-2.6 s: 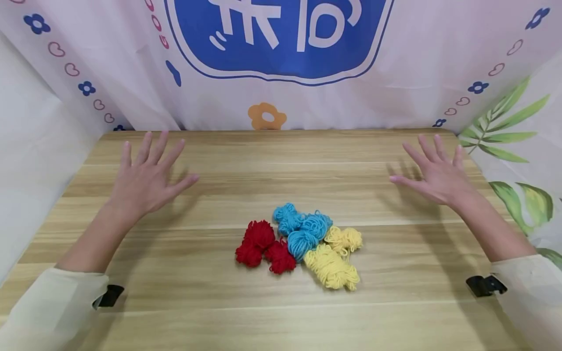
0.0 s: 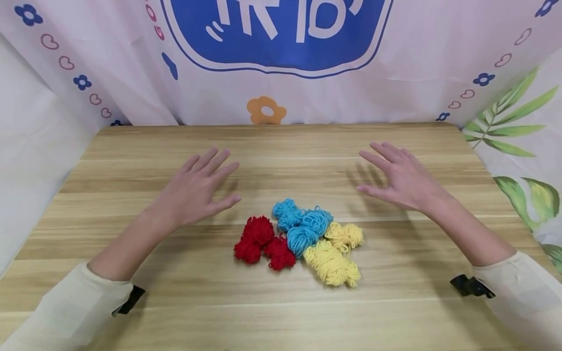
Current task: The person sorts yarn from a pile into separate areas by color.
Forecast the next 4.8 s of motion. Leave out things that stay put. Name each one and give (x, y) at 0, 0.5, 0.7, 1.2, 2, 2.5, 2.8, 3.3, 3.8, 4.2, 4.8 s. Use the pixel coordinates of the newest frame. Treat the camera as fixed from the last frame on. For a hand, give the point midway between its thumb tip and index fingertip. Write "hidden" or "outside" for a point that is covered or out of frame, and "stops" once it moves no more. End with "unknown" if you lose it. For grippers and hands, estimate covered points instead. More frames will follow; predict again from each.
right hand: (352, 171) (347, 174) (346, 176) (341, 181) (334, 184) (333, 183) (331, 187) (329, 188) (325, 190) (322, 191) (319, 192)

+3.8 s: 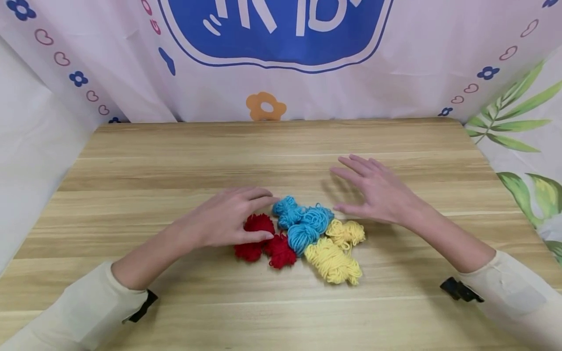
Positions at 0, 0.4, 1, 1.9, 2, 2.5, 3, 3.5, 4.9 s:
large red yarn bundle: (255, 238) (255, 238) (255, 237) (254, 237) (253, 237) (251, 236) (250, 227) (249, 221) (241, 189)
left hand: (269, 217) (265, 226) (263, 227) (261, 232) (261, 232) (259, 229) (256, 221) (251, 217) (232, 183)
right hand: (326, 187) (323, 188) (319, 190) (318, 190) (317, 191) (314, 193) (312, 194) (311, 195) (307, 197)

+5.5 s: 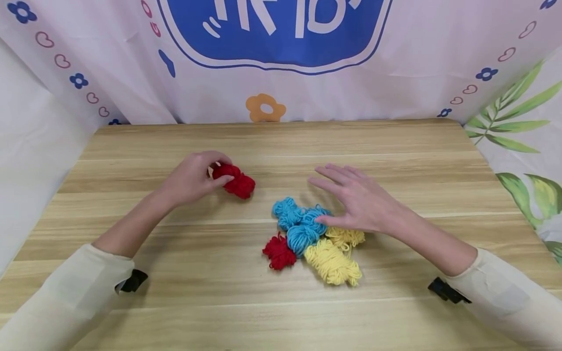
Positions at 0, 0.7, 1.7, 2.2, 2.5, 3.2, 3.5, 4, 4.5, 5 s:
large red yarn bundle: (233, 180) (221, 174) (205, 166) (200, 164) (199, 164) (192, 164) (188, 164) (182, 164) stops
left hand: (224, 173) (213, 167) (193, 157) (187, 155) (186, 155) (178, 154) (175, 156) (167, 155) stops

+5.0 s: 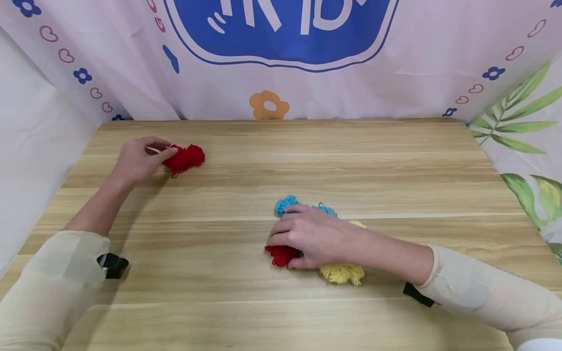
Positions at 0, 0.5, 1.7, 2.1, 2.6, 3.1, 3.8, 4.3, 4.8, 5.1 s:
small red yarn bundle: (282, 253) (280, 252) (273, 247) (270, 240) (268, 226) (267, 219) (264, 209) (262, 203) (261, 201) (261, 198)
right hand: (269, 255) (268, 253) (263, 247) (261, 242) (260, 229) (259, 223) (257, 212) (254, 206) (254, 203) (253, 201)

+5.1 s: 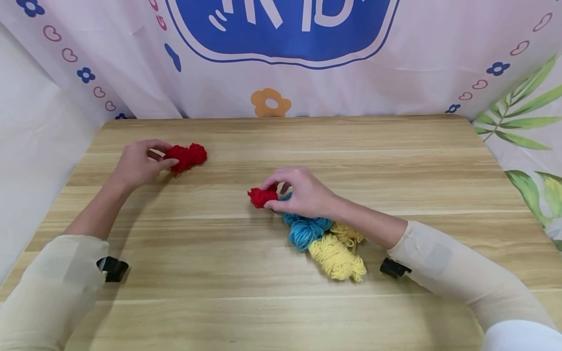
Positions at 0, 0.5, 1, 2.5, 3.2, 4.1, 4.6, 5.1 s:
small red yarn bundle: (263, 196) (259, 192) (257, 188) (240, 176) (234, 172) (230, 159) (226, 155) (220, 150)
right hand: (255, 199) (252, 195) (249, 191) (232, 178) (226, 174) (221, 162) (216, 158) (210, 151)

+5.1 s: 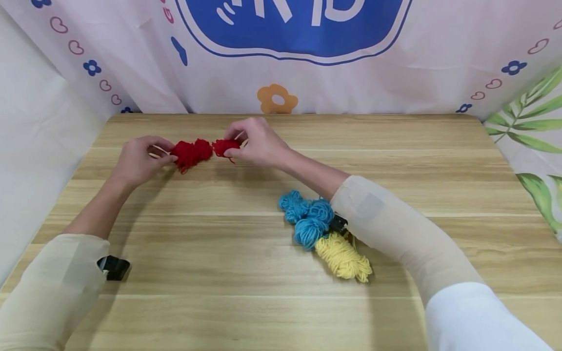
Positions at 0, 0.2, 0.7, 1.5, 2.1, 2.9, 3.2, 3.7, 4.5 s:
small red yarn bundle: (227, 147) (225, 147) (223, 147) (219, 144) (217, 145) (216, 146) (216, 150) (216, 153) (220, 154)

